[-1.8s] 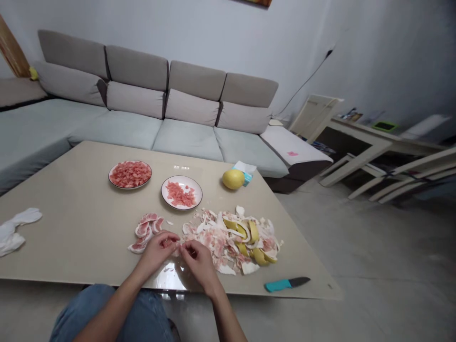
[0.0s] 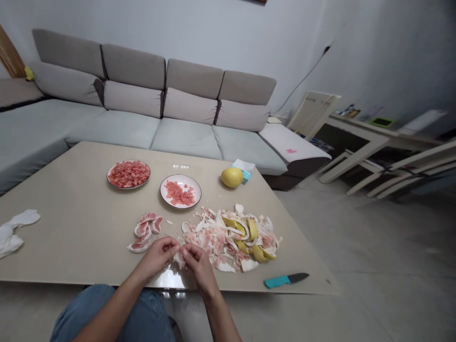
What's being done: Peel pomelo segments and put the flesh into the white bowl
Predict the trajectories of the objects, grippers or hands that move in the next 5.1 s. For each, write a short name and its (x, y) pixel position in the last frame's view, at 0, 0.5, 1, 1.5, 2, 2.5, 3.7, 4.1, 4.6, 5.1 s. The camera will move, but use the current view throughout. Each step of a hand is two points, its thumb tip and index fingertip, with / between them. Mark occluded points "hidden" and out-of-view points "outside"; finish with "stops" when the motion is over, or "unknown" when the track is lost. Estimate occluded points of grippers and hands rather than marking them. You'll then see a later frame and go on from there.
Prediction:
pink pomelo segment: (179, 254) (178, 248) (177, 250) (174, 244) (173, 245) (174, 249) (180, 251) (177, 249) (179, 251) (173, 254)
left hand: (182, 246)/(180, 252) (184, 246)/(181, 250) (187, 252)/(182, 254) (180, 238)/(180, 243) (171, 228)/(177, 234) (173, 233)/(182, 226) (184, 246)/(183, 244) (182, 243)/(180, 244) (185, 247)/(182, 247) (181, 243)/(180, 245)
right hand: (182, 249)/(180, 254) (182, 249)/(181, 246) (189, 240)/(187, 246) (190, 204)/(186, 198) (193, 240)/(190, 241) (182, 250)/(177, 251) (187, 249)/(185, 248) (182, 248)/(181, 245) (185, 247)/(181, 247) (199, 240)/(196, 238)

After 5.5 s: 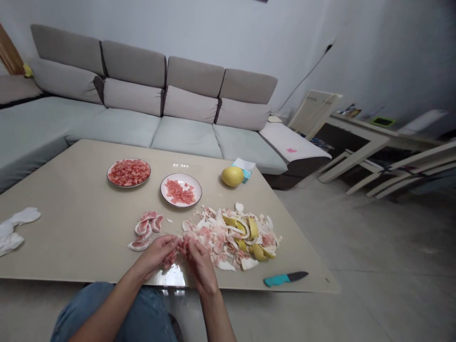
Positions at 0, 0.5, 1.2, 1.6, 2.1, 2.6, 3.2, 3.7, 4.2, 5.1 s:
left hand: (180, 238)/(183, 246) (180, 241)/(180, 239) (183, 245)/(183, 245) (183, 245)/(183, 243) (183, 243)/(182, 243) (184, 243)/(184, 242) (181, 247)/(180, 247) (181, 247)/(182, 247) (183, 243)/(183, 242) (179, 241)/(178, 238)
right hand: (189, 241)/(183, 239) (186, 242)/(186, 232) (183, 245)/(183, 248) (185, 243)/(184, 245) (184, 242)/(183, 244) (186, 240)/(183, 244) (182, 247)/(179, 242) (184, 245)/(183, 245) (192, 238)/(188, 236) (184, 243)/(180, 240)

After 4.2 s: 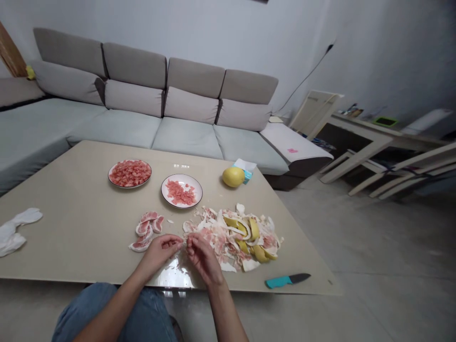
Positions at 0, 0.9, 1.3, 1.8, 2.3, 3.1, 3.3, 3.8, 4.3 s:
left hand: (184, 244)/(184, 243) (179, 242)/(178, 239) (182, 243)/(181, 242) (181, 243)/(181, 241) (181, 241)/(181, 240) (183, 244)/(182, 242) (183, 245)/(181, 242) (182, 242)/(182, 243) (181, 239)/(176, 237)
right hand: (192, 239)/(188, 237) (185, 244)/(181, 241) (187, 246)/(182, 248) (196, 239)/(196, 250) (188, 246)/(182, 244) (194, 242)/(191, 247) (185, 248)/(184, 242) (186, 248)/(184, 246) (190, 213)/(188, 211)

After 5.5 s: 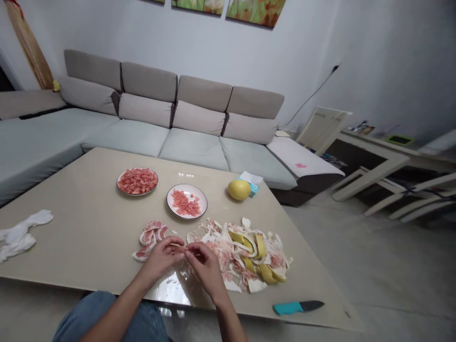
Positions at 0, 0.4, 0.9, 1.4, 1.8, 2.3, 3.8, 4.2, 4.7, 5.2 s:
pink pomelo segment: (184, 249) (183, 252) (184, 252) (182, 255) (183, 256) (177, 258) (180, 257) (180, 257) (175, 248) (184, 251)
left hand: (186, 255)/(183, 245) (183, 251)/(182, 248) (184, 252)/(183, 249) (185, 253)/(183, 251) (186, 254)/(183, 252) (182, 254)/(182, 252) (184, 258)/(185, 258) (185, 255)/(185, 261) (181, 247)/(177, 241) (182, 251)/(183, 239)
right hand: (187, 251)/(185, 251) (191, 252)/(188, 249) (186, 255)/(186, 248) (185, 257)/(184, 256) (187, 257)/(185, 255) (198, 256)/(196, 253) (199, 260)/(197, 254) (200, 259)/(196, 257) (192, 219)/(194, 212) (189, 256)/(187, 252)

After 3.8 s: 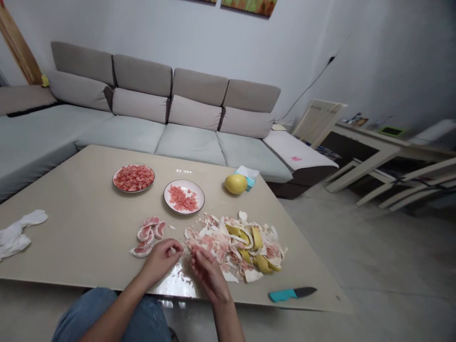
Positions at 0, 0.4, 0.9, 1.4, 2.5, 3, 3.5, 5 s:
pink pomelo segment: (177, 252) (178, 252) (173, 243) (181, 246) (185, 257) (177, 247) (176, 248) (182, 256)
left hand: (182, 252)/(183, 253) (183, 250)/(182, 256) (178, 242)/(174, 237) (180, 246)/(181, 234) (184, 253)/(184, 250) (176, 241)/(178, 235) (174, 241)/(179, 236) (182, 251)/(183, 249)
right hand: (197, 254)/(194, 248) (197, 253)/(194, 251) (189, 214)/(191, 207) (186, 251)/(184, 247) (190, 260)/(184, 261) (189, 267)/(187, 277) (200, 258)/(200, 262) (187, 259)/(184, 259)

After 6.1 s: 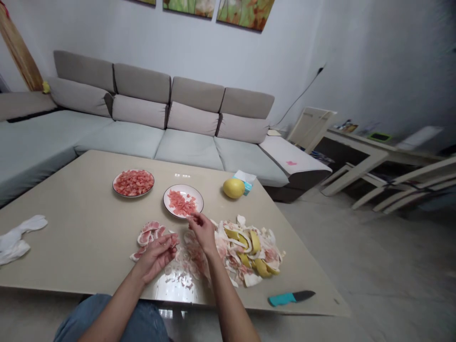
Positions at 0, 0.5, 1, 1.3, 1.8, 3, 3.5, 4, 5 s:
pink pomelo segment: (174, 243) (176, 242) (177, 248) (175, 243) (181, 250) (185, 255) (184, 254) (178, 255) (185, 260)
left hand: (172, 242)/(175, 236) (175, 241)/(177, 235) (176, 245)/(176, 237) (174, 242)/(176, 233) (182, 252)/(181, 245) (187, 257)/(186, 253) (183, 250)/(182, 247) (183, 249)/(184, 249) (189, 258)/(188, 258)
right hand: (190, 217)/(189, 214) (182, 241)/(180, 236) (184, 251)/(182, 256) (191, 257)/(191, 265) (193, 260)/(192, 257) (190, 256)/(188, 254) (192, 254)/(189, 249) (202, 255)/(198, 247) (187, 263)/(186, 260)

